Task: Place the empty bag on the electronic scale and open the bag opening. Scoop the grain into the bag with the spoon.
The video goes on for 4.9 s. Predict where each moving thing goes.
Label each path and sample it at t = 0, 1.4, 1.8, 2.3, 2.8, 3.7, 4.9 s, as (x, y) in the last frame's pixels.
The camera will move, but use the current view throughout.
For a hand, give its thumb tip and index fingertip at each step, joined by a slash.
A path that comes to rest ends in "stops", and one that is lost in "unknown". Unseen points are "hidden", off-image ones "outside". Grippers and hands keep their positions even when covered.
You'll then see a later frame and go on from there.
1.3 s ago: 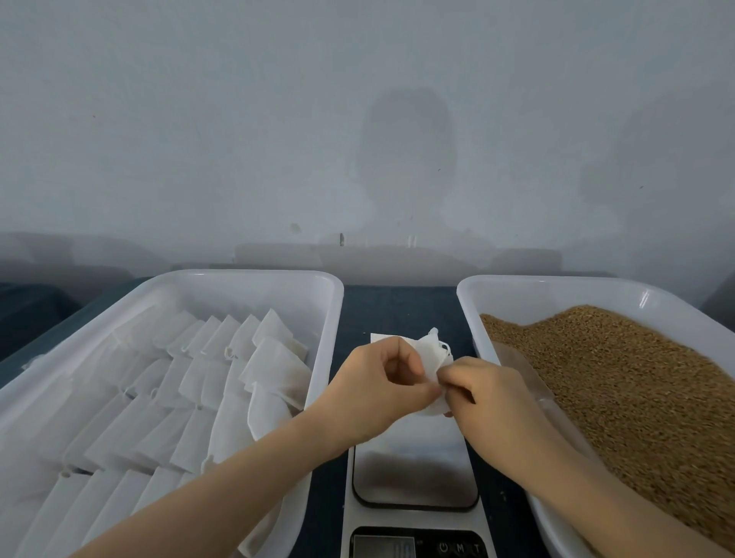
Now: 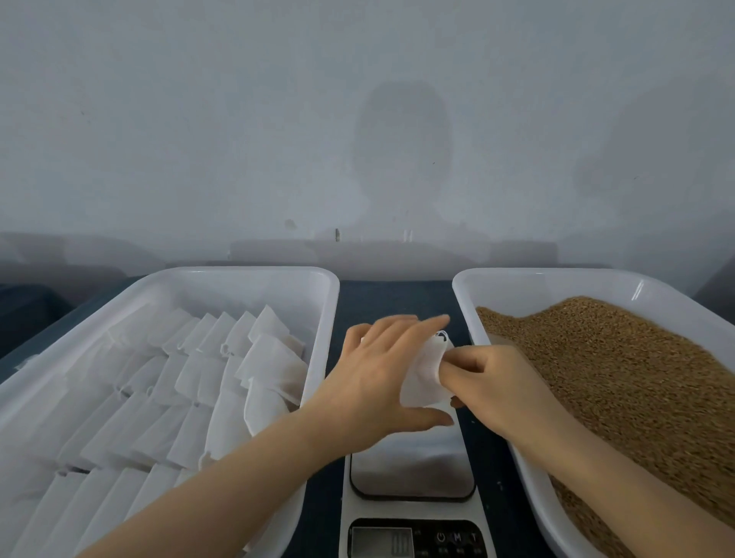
white drawstring filter bag: (424, 375) (422, 375) (418, 366) (419, 383) (423, 389) (425, 394) (413, 384)
clear plastic scoop: (505, 347) (505, 347) (505, 347) (528, 385) (614, 340) (556, 329) (526, 305)
left hand: (454, 417)/(446, 316) (446, 404)/(441, 344) (440, 388)/(431, 343) (441, 393)/(432, 347) (445, 399)/(438, 352) (447, 401)/(444, 357) (436, 388)/(428, 341)
right hand: (428, 358)/(423, 384) (419, 366)/(413, 361) (512, 314)/(501, 315) (531, 388)/(572, 420) (605, 361)/(630, 355) (554, 348)/(561, 342) (558, 333)/(572, 319)

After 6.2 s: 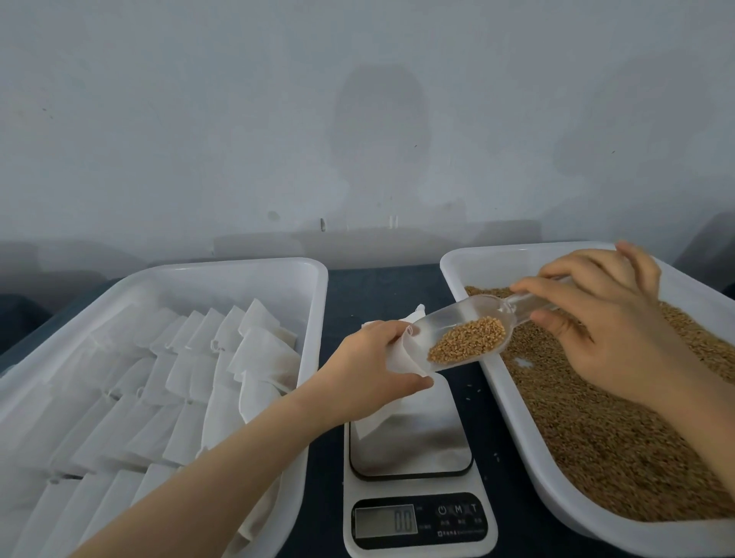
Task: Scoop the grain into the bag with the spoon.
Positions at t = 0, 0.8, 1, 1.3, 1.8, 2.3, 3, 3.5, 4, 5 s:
white drawstring filter bag: (393, 377) (408, 385) (413, 380) (410, 383) (411, 381) stops
clear plastic scoop: (477, 326) (480, 311) (475, 306) (460, 310) (527, 235) (549, 308) (519, 325) (524, 315) (522, 317) (493, 313)
left hand: (432, 374)/(421, 323) (451, 375)/(434, 309) (448, 375)/(432, 311) (442, 376)/(424, 310) (436, 375)/(415, 307) (437, 377)/(422, 336) (440, 379)/(425, 349) stops
right hand: (538, 313)/(518, 292) (533, 268)/(516, 252) (521, 263)/(507, 247) (505, 263)/(498, 247) (576, 252)/(589, 235) (571, 332)/(587, 309) (535, 341)/(543, 352) (548, 339)/(544, 337) (540, 334)/(544, 336) (564, 312)/(535, 282)

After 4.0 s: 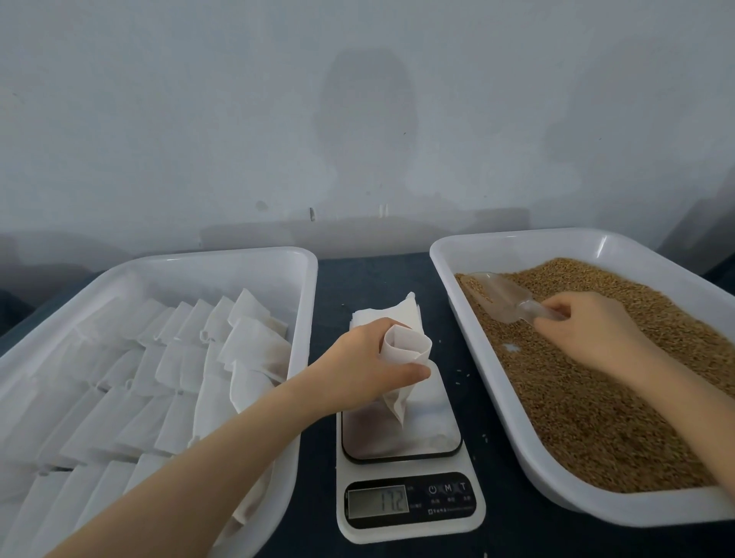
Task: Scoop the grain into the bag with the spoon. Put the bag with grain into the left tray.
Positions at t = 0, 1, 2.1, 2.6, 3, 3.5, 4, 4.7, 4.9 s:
white drawstring filter bag: (403, 365) (404, 362) (399, 380) (403, 369) (403, 370) (403, 372) (399, 373) (406, 368) (397, 342)
clear plastic scoop: (510, 301) (480, 298) (464, 295) (451, 286) (513, 244) (504, 320) (476, 299) stops
left hand: (430, 365)/(418, 335) (431, 366)/(416, 331) (433, 353)/(419, 325) (432, 353)/(412, 325) (433, 353)/(413, 329) (433, 353)/(414, 331) (434, 356)/(415, 332) (392, 335)/(385, 334) (370, 310)/(365, 318)
right hand: (527, 318)/(531, 320) (549, 295)/(522, 265) (529, 264)/(497, 241) (526, 220)/(484, 213) (552, 259)/(565, 255) (518, 330)/(543, 343) (421, 339)/(406, 341) (427, 336)/(411, 328) (444, 307)/(424, 285)

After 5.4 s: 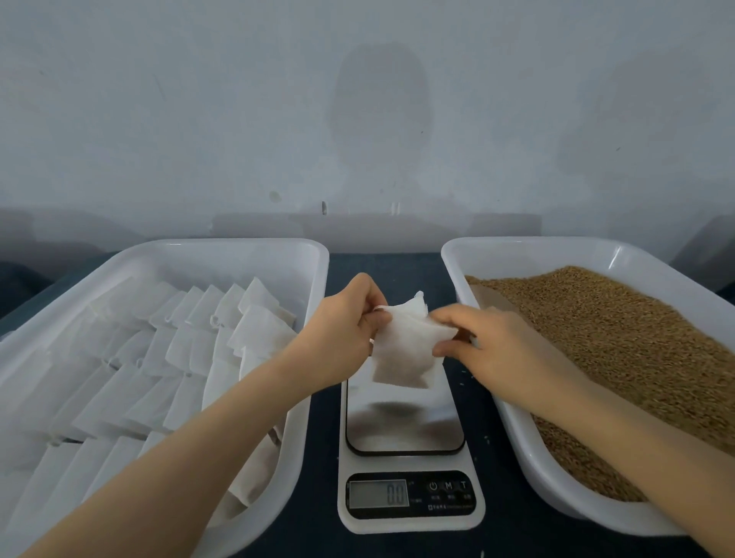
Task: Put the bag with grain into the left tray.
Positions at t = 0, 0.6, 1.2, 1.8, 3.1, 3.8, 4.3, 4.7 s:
white drawstring filter bag: (407, 350) (409, 359) (407, 359) (406, 359) (371, 298) (289, 299) stops
left hand: (381, 303)/(379, 312) (376, 326)/(390, 328) (387, 343)/(390, 336) (386, 351)/(386, 345) (354, 277)/(348, 297) (275, 301)/(268, 299) (382, 277)/(373, 282) (378, 331)/(377, 331)
right hand: (432, 342)/(421, 318) (434, 338)/(437, 344) (431, 341)/(429, 344) (431, 341)/(429, 344) (441, 317)/(434, 321) (444, 311)/(436, 314) (450, 307)/(438, 312) (451, 309)/(438, 315)

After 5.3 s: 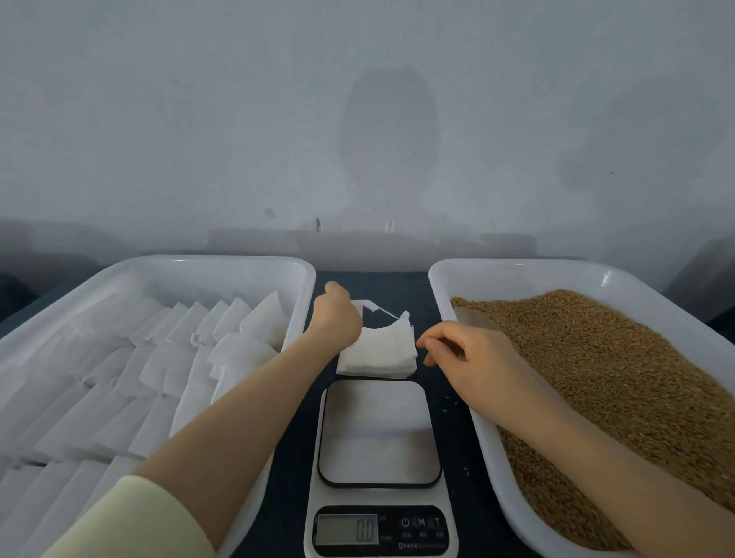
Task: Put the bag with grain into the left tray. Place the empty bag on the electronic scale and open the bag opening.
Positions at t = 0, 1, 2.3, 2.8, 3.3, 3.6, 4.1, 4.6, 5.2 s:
white drawstring filter bag: (361, 311) (394, 377) (370, 348) (372, 345) (374, 342) (386, 336) (381, 344) (380, 370) (390, 387)
left hand: (344, 300)/(341, 287) (370, 316)/(395, 336) (404, 385)/(394, 387) (387, 356)/(376, 366) (408, 376)/(400, 381) (361, 321)/(358, 314) (379, 322)/(363, 297) (410, 396)/(405, 355) (416, 409)/(414, 362)
right hand: (429, 338)/(415, 339) (424, 328)/(412, 337) (391, 363)/(383, 386) (410, 342)/(421, 341) (411, 351)/(403, 373) (420, 343)/(401, 328) (410, 338)/(422, 376) (394, 361)/(390, 377) (423, 324)/(399, 308)

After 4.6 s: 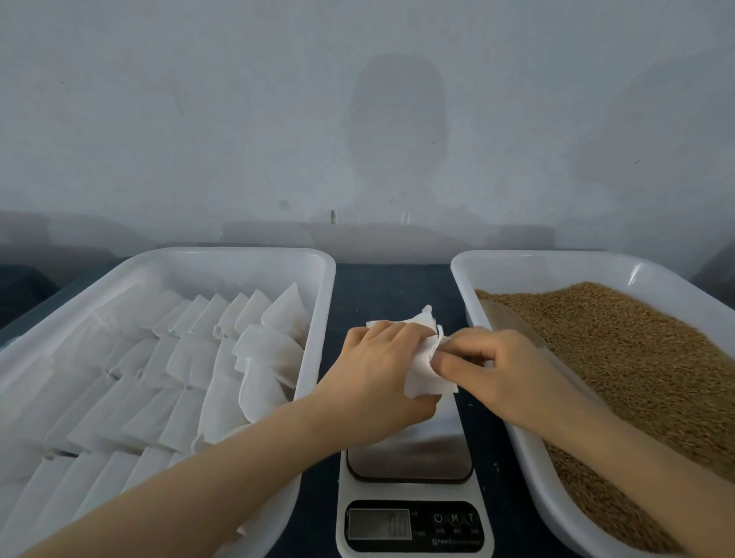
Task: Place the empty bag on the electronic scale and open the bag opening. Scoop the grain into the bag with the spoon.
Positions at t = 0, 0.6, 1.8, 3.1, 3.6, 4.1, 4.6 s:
clear plastic scoop: (519, 331) hidden hidden (677, 323) (591, 320) (567, 311) (538, 272)
white drawstring filter bag: (424, 364) (427, 381) (430, 404) (421, 396) (421, 396) (419, 396) (413, 372)
left hand: (442, 391)/(436, 349) (449, 404)/(444, 356) (443, 431)/(455, 378) (450, 421)/(449, 374) (449, 423)/(448, 376) (450, 423)/(445, 371) (442, 395)/(434, 338)
right hand: (427, 355)/(424, 371) (459, 317)/(433, 300) (444, 333)/(434, 310) (700, 351)/(706, 326) (586, 331)/(593, 349) (566, 342)/(575, 342) (562, 300)/(570, 291)

